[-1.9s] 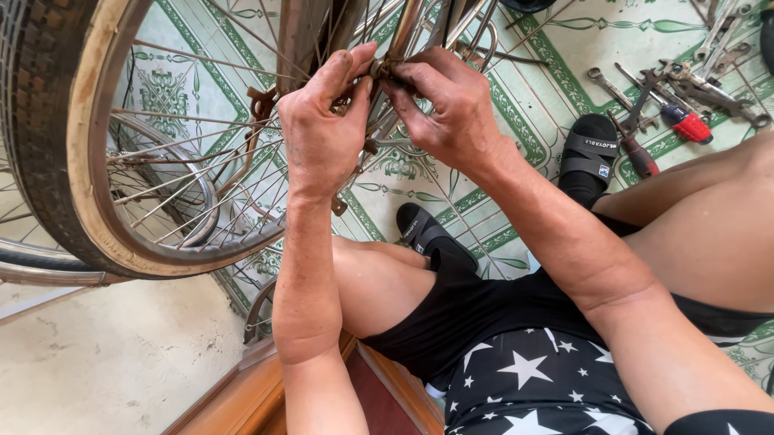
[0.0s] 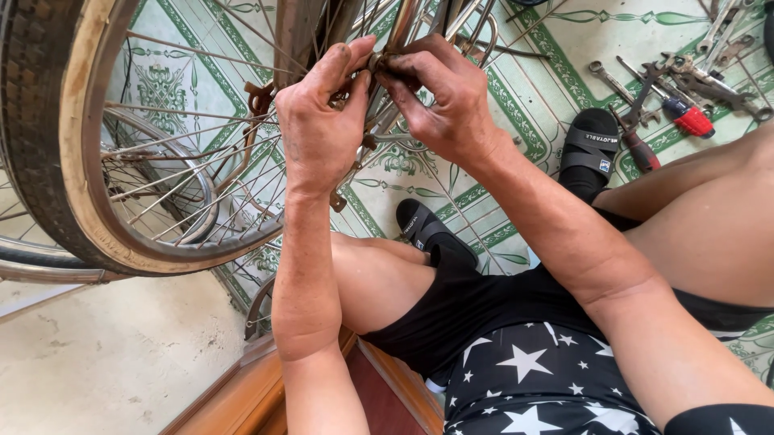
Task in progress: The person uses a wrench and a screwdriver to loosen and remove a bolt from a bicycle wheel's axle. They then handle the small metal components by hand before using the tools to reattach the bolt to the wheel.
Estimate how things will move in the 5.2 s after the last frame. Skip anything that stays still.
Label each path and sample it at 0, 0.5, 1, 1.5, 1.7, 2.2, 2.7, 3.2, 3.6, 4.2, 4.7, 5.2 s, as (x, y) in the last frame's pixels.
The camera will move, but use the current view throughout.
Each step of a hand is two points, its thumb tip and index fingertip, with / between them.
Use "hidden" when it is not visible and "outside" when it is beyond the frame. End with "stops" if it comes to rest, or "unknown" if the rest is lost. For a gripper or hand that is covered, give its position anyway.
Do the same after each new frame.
right hand: (388, 81)/(391, 64) (388, 86)/(397, 63) (387, 84)/(388, 64) (390, 76)/(399, 64) (389, 76)/(397, 64) (383, 80)/(388, 59) (383, 83)/(390, 62) (384, 77)/(387, 79) (390, 83)/(390, 62) (388, 84)/(384, 63) (389, 83)/(386, 67) (390, 76)/(395, 63)

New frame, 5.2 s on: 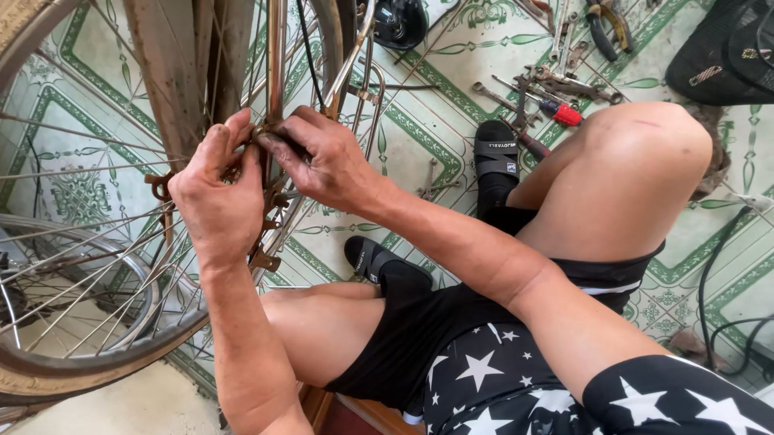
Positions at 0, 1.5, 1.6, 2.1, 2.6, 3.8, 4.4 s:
small metal bolt with nut: (258, 132) (259, 131) (259, 132) (260, 128) (261, 129) (243, 125) (261, 118)
left hand: (251, 147)/(242, 119) (251, 148)/(244, 118) (252, 149)/(245, 117) (253, 147)/(244, 117) (259, 144)/(251, 110) (234, 147)/(229, 127) (244, 134)/(238, 106)

